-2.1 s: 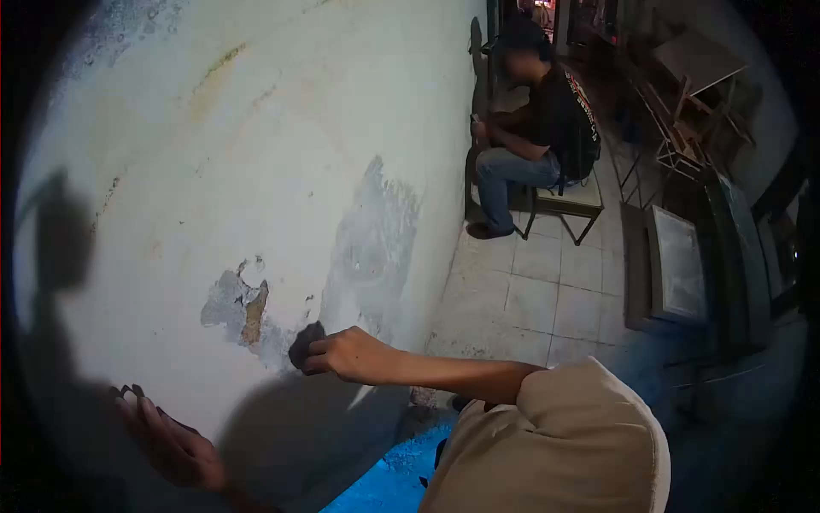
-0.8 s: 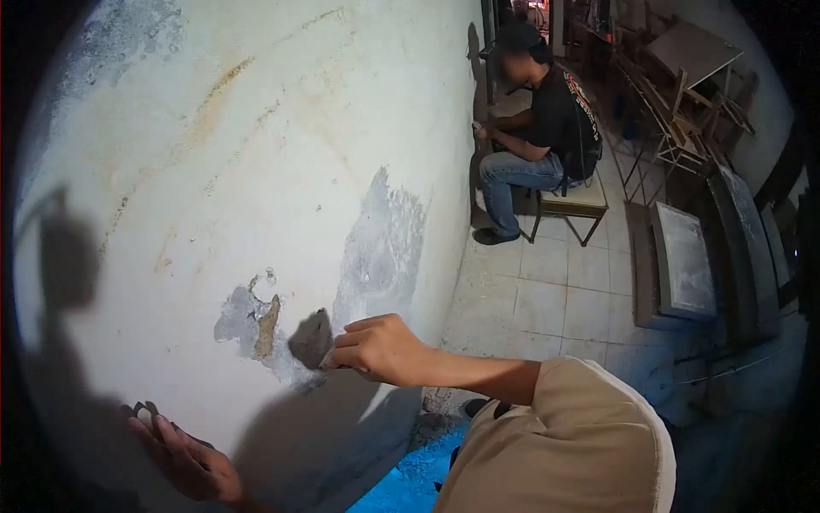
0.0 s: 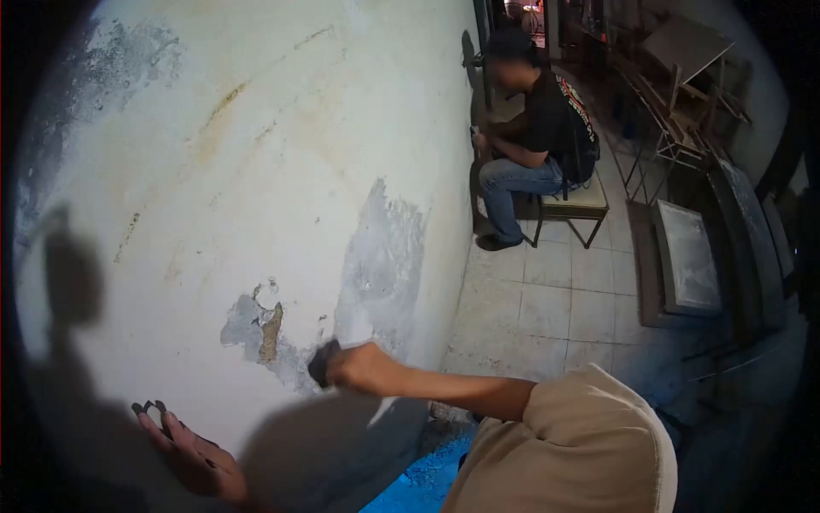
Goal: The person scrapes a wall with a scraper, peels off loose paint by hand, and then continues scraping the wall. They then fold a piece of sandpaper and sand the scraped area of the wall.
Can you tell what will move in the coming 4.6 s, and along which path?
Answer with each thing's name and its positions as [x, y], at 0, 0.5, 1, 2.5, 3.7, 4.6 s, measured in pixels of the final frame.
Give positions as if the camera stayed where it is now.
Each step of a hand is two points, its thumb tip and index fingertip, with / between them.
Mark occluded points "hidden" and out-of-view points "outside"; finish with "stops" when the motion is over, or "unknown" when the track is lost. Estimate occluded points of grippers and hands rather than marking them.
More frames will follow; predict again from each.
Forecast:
right hand: [341, 379]/[336, 380] [346, 382]/[342, 380] [339, 384]/[334, 381] [343, 373]/[343, 370] [343, 384]/[342, 380] [345, 366]/[346, 362]

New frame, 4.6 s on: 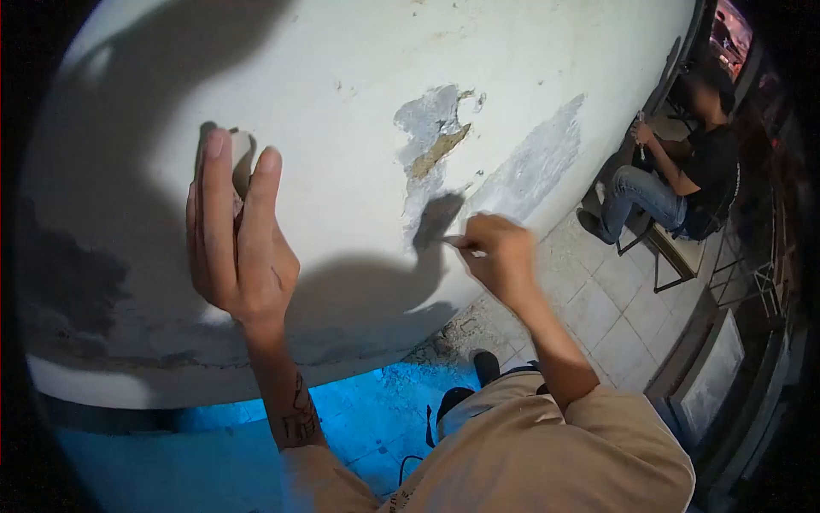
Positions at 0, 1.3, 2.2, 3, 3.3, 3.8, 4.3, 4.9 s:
small metal scraper: [452, 240] [426, 248] [423, 254] [451, 247] [446, 247] [434, 252] [438, 266] [439, 256]
piece of sandpaper: [237, 203] [232, 197] [218, 194] [225, 207] [222, 204] [211, 210] [258, 306] [266, 272]
left hand: [260, 185]/[262, 142] [258, 178]/[258, 133] [243, 176]/[253, 123] [251, 191]/[253, 138] [255, 187]/[247, 135] [246, 191]/[237, 136] [239, 221]/[220, 167] [247, 196]/[241, 146]
right hand: [467, 246]/[475, 244] [443, 257]/[447, 252] [433, 255]/[441, 248] [464, 252]/[472, 242] [457, 251]/[465, 243] [451, 255]/[454, 253] [458, 270]/[461, 268] [451, 271]/[448, 268]

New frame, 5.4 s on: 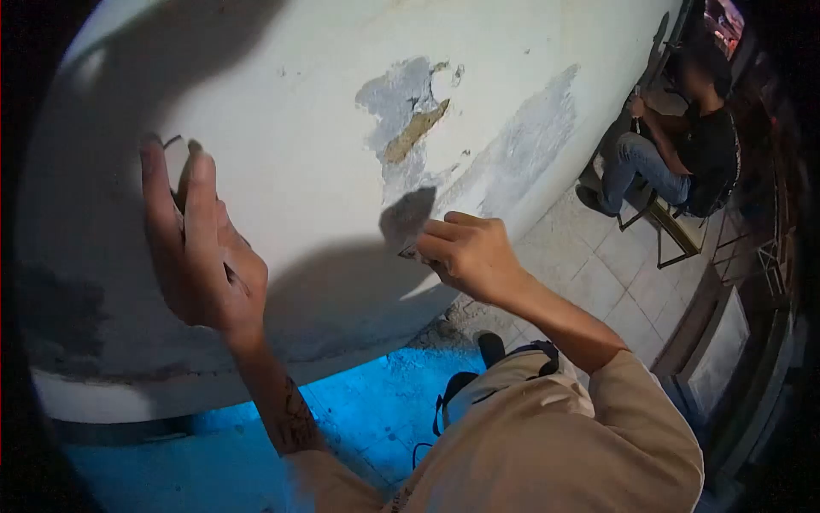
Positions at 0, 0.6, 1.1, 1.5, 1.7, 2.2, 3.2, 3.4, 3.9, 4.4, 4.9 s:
small metal scraper: [410, 253] [391, 278] [405, 271] [407, 280] [393, 294] [388, 324] [424, 250] [405, 266] [390, 271] [421, 247] [402, 258]
left hand: [210, 192]/[189, 147] [199, 252]/[177, 207] [206, 237]/[191, 198] [193, 253]/[178, 209] [202, 272]/[179, 233] [197, 284]/[172, 245] [198, 245]/[183, 215] [199, 248]/[179, 222] [195, 244]/[181, 214] [196, 243]/[177, 215] [191, 242]/[174, 213]
right hand: [432, 254]/[431, 254] [415, 285]/[411, 283] [416, 269]/[415, 267] [417, 281]/[425, 283] [406, 294]/[406, 293] [395, 316]/[395, 316] [430, 263]/[432, 257] [419, 273]/[418, 266] [409, 272]/[410, 268] [435, 253]/[441, 251] [416, 260]/[422, 261]

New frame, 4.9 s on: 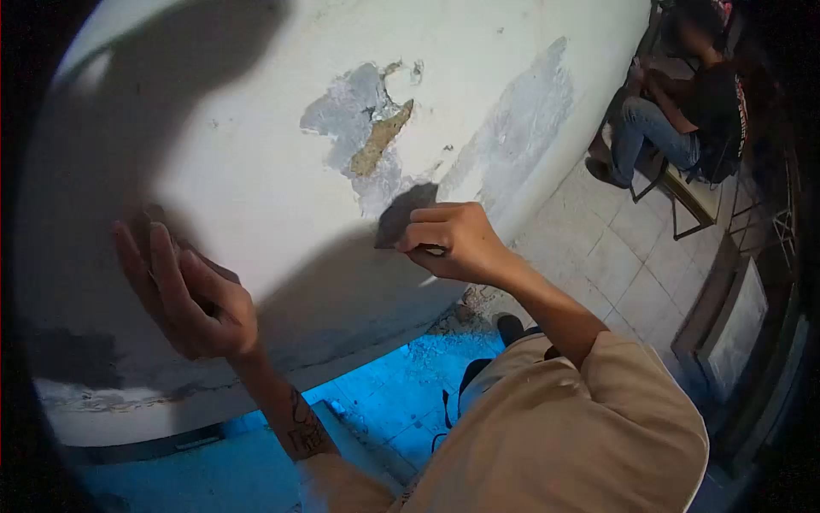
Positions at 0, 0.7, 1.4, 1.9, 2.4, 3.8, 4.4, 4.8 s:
small metal scraper: [393, 244] [418, 233] [417, 233] [412, 218] [376, 246] [396, 365] [562, 328] [575, 385]
left hand: [170, 247]/[148, 222] [174, 260]/[149, 231] [174, 254]/[150, 224] [175, 244]/[155, 214] [181, 231]/[157, 205] [187, 236]/[163, 209] [373, 379]/[372, 366] [421, 463]/[420, 454]
right hand: [409, 245]/[415, 245] [435, 250]/[435, 243] [424, 245]/[428, 238] [434, 230]/[436, 225] [399, 254]/[397, 244] [409, 368]/[402, 368] [565, 329]/[569, 325] [577, 384]/[581, 379]

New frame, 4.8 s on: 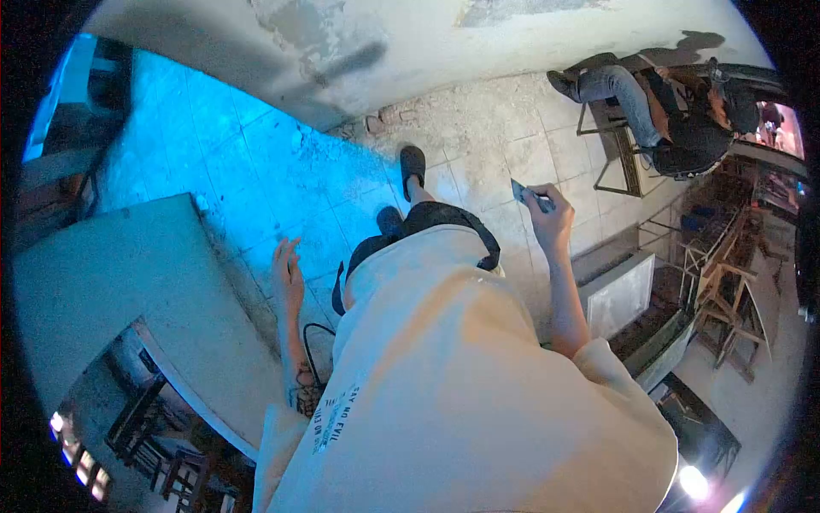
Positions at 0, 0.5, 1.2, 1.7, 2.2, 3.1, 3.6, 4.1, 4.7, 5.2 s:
small metal scraper: [523, 192] [526, 243] [551, 247] [561, 180] [544, 35] outside outside outside outside outside
piece of sandpaper: hidden hidden hidden hidden [471, 177] [386, 76] [386, 82] [379, 99] [364, 101] [367, 102]
left hand: [294, 254]/[296, 239] [456, 330]/[467, 316] [376, 253]/[376, 214] [458, 226]/[449, 193] [495, 182]/[481, 145] [406, 75]/[393, 45] [410, 86]/[395, 55] [400, 97]/[389, 71] [388, 98]/[375, 72] [386, 100]/[378, 70]
right hand: [526, 191]/[531, 187] [529, 245]/[531, 239] [556, 250]/[559, 238] [567, 181]/[566, 172] [545, 36]/[542, 33] outside outside outside outside outside

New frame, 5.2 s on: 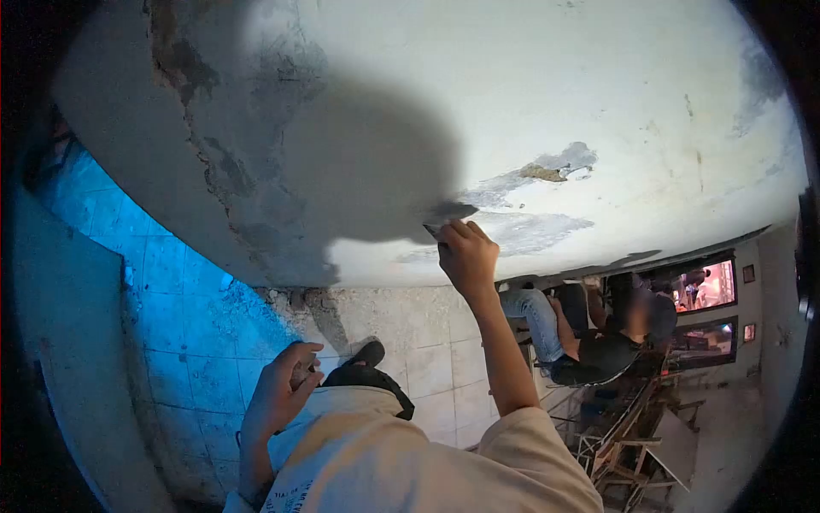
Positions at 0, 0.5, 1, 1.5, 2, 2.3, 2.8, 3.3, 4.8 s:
small metal scraper: [434, 232] [446, 229] [472, 224] [437, 224] [418, 223] [397, 235] [441, 228] [407, 340] [429, 356]
piece of sandpaper: [301, 373] [295, 374] [298, 375] [301, 372] [295, 369] [292, 372] [289, 374] [313, 337] [415, 351]
left hand: [316, 376]/[316, 348] [315, 376]/[309, 355] [311, 376]/[308, 357] [313, 376]/[311, 350] [308, 375]/[305, 347] [305, 372]/[301, 352] [303, 373]/[298, 347] [322, 349]/[322, 314] [470, 264]/[502, 273]
right hand: [450, 237]/[447, 233] [452, 231]/[455, 230] [475, 239]/[477, 238] [452, 235]/[453, 234] [433, 231]/[435, 233] [413, 245]/[408, 241] [438, 230]/[441, 230] [412, 339]/[418, 338] [429, 355]/[424, 348]

